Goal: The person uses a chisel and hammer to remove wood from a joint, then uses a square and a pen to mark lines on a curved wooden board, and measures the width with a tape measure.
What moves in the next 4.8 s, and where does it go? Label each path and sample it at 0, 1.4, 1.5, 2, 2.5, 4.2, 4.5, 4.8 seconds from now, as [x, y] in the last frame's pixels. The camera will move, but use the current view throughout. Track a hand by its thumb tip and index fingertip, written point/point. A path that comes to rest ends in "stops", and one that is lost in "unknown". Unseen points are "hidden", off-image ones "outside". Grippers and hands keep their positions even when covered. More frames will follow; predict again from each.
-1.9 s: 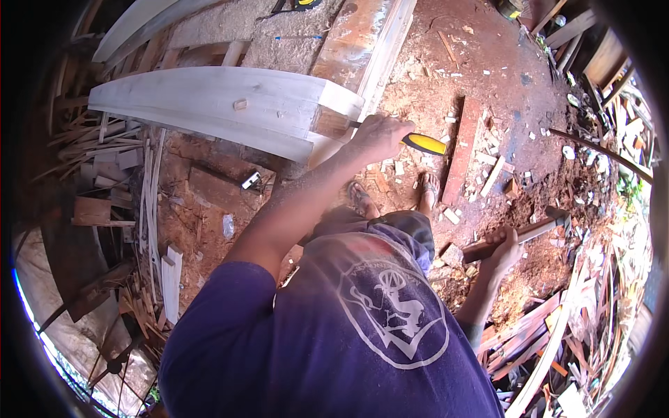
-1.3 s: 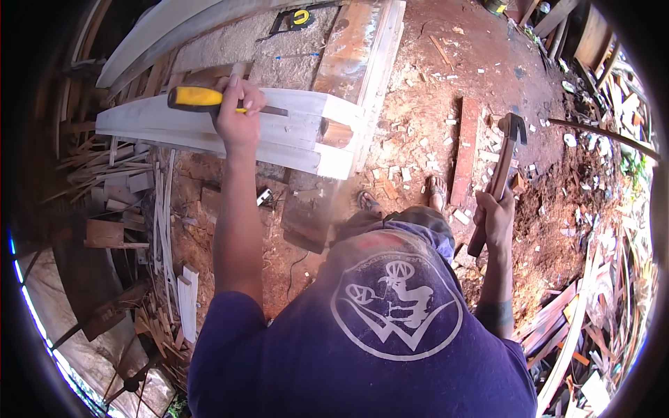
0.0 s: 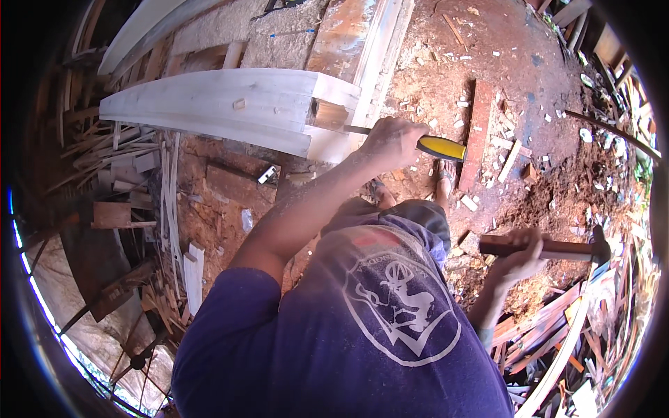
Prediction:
chisel with yellow and black handle: [429, 144] [418, 144] [414, 148] [412, 148] [410, 141] [419, 147] [419, 144] [423, 132]
claw hammer with wooden handle: [554, 250] [449, 187] [485, 198] [529, 232] [524, 241] [513, 186] [517, 191] [551, 217]
left hand: [415, 146]/[421, 137] [406, 147]/[415, 137] [409, 150]/[404, 138] [401, 150]/[399, 140] [400, 147]/[399, 131] [415, 150]/[419, 143] [412, 148]/[416, 139] [416, 134]/[419, 128]
right hand: [537, 231]/[533, 235] [442, 214]/[444, 214] [464, 216]/[463, 221] [507, 227]/[503, 233] [495, 226]/[492, 231] [493, 201]/[496, 205] [497, 205]/[499, 211] [526, 215]/[528, 217]

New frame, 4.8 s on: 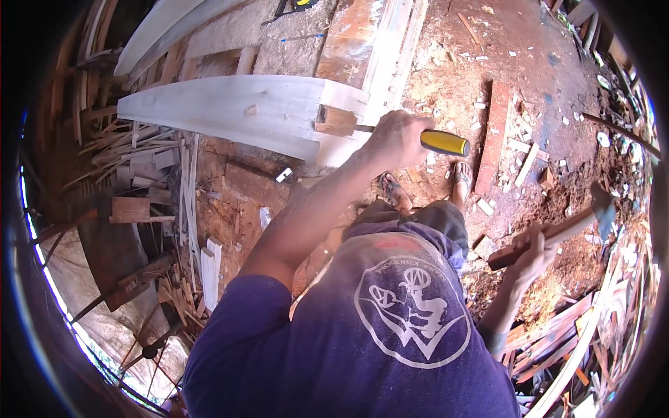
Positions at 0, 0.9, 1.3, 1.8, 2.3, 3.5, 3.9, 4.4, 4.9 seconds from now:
chisel with yellow and black handle: [431, 139] [431, 127] [431, 127] [433, 127] [421, 129] [412, 131] [407, 134] [355, 142] [392, 163]
claw hammer with wooden handle: [560, 230] [573, 231] [576, 237] [511, 200] [466, 181] [450, 179] [445, 185] [530, 205] [563, 188]
left hand: [424, 141]/[427, 135] [424, 133]/[428, 124] [423, 133]/[426, 125] [422, 133]/[427, 122] [415, 134]/[417, 125] [403, 142]/[404, 132] [397, 140]/[401, 131] [362, 151]/[363, 142] [432, 155]/[415, 160]
right hand: [535, 226]/[537, 228] [542, 222]/[541, 222] [547, 219]/[544, 223] [480, 209]/[483, 208] [453, 212]/[454, 207] [444, 205]/[445, 206] [435, 210]/[437, 208] [505, 217]/[508, 222] [542, 205]/[546, 210]

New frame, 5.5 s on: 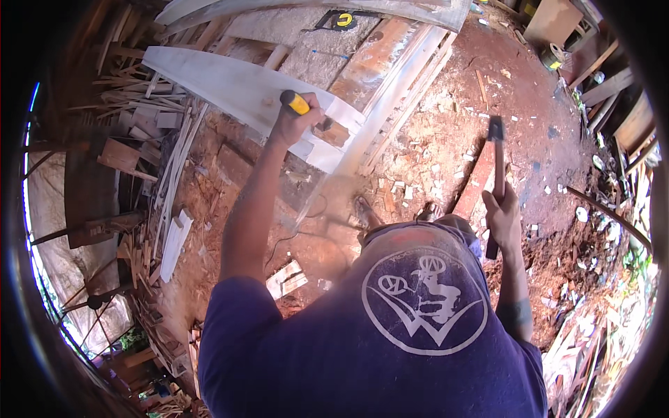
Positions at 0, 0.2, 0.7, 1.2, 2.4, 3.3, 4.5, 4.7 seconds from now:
chisel with yellow and black handle: [301, 107] [307, 101] [311, 112] hidden [278, 110] [308, 128] [307, 77] [304, 116]
claw hammer with wooden handle: [499, 172] [447, 111] [344, 111] [342, 116] [453, 126] [367, 53] [447, 123] [440, 130]
left hand: [323, 111]/[313, 118] [330, 104]/[319, 112] [334, 112]/[325, 117] [331, 112]/[326, 114] [308, 100]/[296, 115] [325, 120]/[316, 131] [330, 75]/[323, 88] [324, 103]/[316, 116]
right hand: [488, 191]/[493, 198] [463, 152]/[468, 146] [385, 138]/[387, 122] [383, 136]/[385, 117] [452, 166]/[456, 157] [405, 118]/[413, 100] [452, 164]/[460, 158] [449, 173]/[452, 167]

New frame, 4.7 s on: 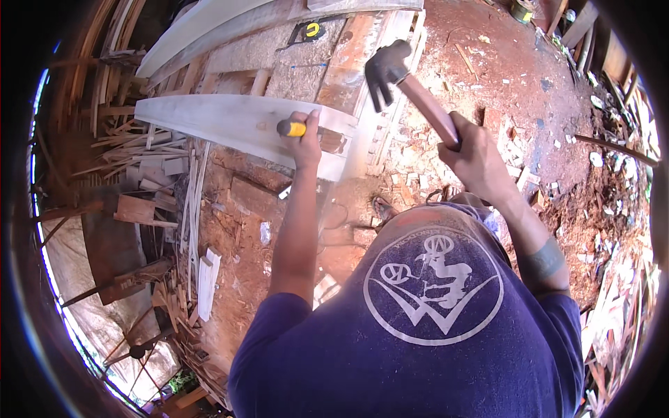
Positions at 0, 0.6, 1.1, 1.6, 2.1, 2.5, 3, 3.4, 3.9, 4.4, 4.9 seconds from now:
chisel with yellow and black handle: [298, 130] [297, 130] [276, 100] [313, 139] [289, 132] [252, 127] [282, 123] [277, 133] [274, 133] [275, 131] [284, 131]
claw hammer with wooden handle: [426, 107] [324, 121] [457, 93] [463, 112] [475, 114] [477, 130] [477, 140] [471, 129] [398, 85] [268, 94] [289, 106]
left hand: [313, 113]/[309, 127] [305, 113]/[301, 120] [296, 94]/[292, 106] [328, 120]/[322, 138] [306, 118]/[301, 132] [274, 108]/[271, 124] [298, 118]/[291, 119] [294, 117]/[293, 130] [288, 115]/[291, 130] [291, 114]/[291, 129] [302, 118]/[298, 130]
right hand: [448, 146]/[449, 139] [378, 135]/[371, 119] [461, 130]/[468, 126] [466, 147]/[472, 141] [472, 146]/[476, 144] [472, 158]/[476, 155] [474, 164]/[478, 162] [468, 158]/[473, 155] [424, 114]/[431, 110] [309, 98]/[305, 83] [331, 106]/[326, 99]

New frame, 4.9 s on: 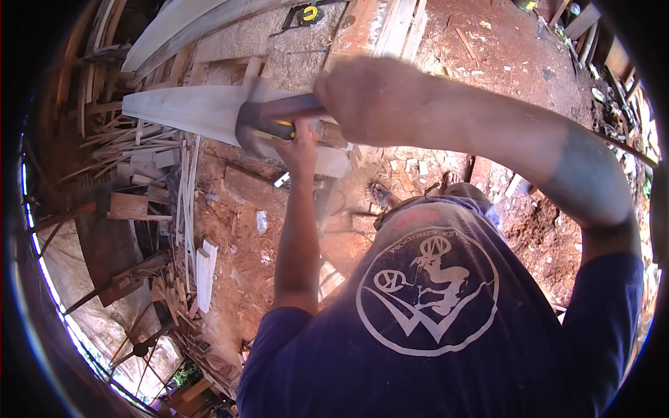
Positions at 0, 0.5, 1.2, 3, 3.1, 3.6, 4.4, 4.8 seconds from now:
chisel with yellow and black handle: [283, 129] [279, 129] [289, 132] [290, 142] [295, 136] [298, 199] [282, 132] [282, 139]
claw hammer with wooden handle: [295, 108] [428, 74] [416, 62] [324, 121] [359, 87] [469, 107] [322, 12] [244, 88]
left hand: [303, 113]/[299, 126] [297, 112]/[296, 126] [306, 112]/[309, 130] [308, 119]/[310, 129] [316, 123]/[311, 129] [296, 195]/[290, 197] [300, 121]/[298, 134] [301, 123]/[298, 133]
right hand: [346, 108]/[339, 98] [453, 117]/[458, 111] [443, 107]/[447, 97] [391, 134]/[381, 117] [411, 126]/[403, 110] [477, 147]/[483, 141] [380, 59]/[375, 32] [331, 115]/[322, 92]

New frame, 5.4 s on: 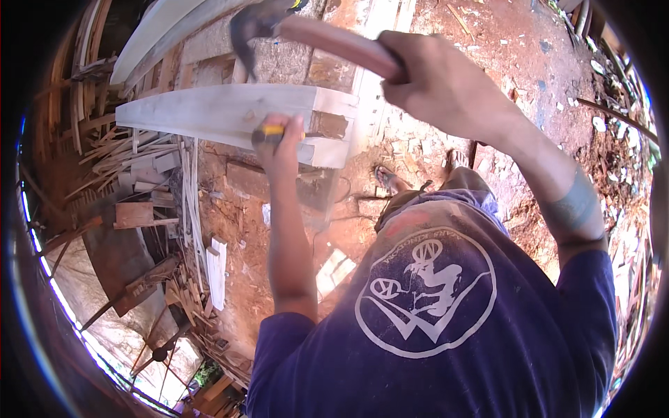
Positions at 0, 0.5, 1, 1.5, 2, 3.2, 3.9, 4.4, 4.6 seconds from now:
chisel with yellow and black handle: [274, 133] [273, 160] [274, 118] [263, 124] [279, 120] [287, 127] [288, 113] stops
claw hammer with wooden handle: [343, 45] [448, 45] [426, 46] [400, 35] [387, 40] [329, 108] [288, 45] [271, 14] [343, 96]
left hand: [299, 123]/[293, 130] [274, 144]/[277, 151] [291, 94]/[288, 114] [277, 100]/[277, 118] [296, 98]/[292, 115] [305, 103]/[302, 110] [304, 94]/[303, 108] [304, 93]/[304, 105] [300, 103]/[300, 114]
right hand: [402, 82]/[393, 72] [464, 90]/[470, 82] [456, 93]/[455, 83] [426, 81]/[435, 71] [425, 85]/[430, 79] [393, 116]/[378, 95] [387, 84]/[377, 64] [361, 53]/[346, 19] [408, 110]/[405, 92]

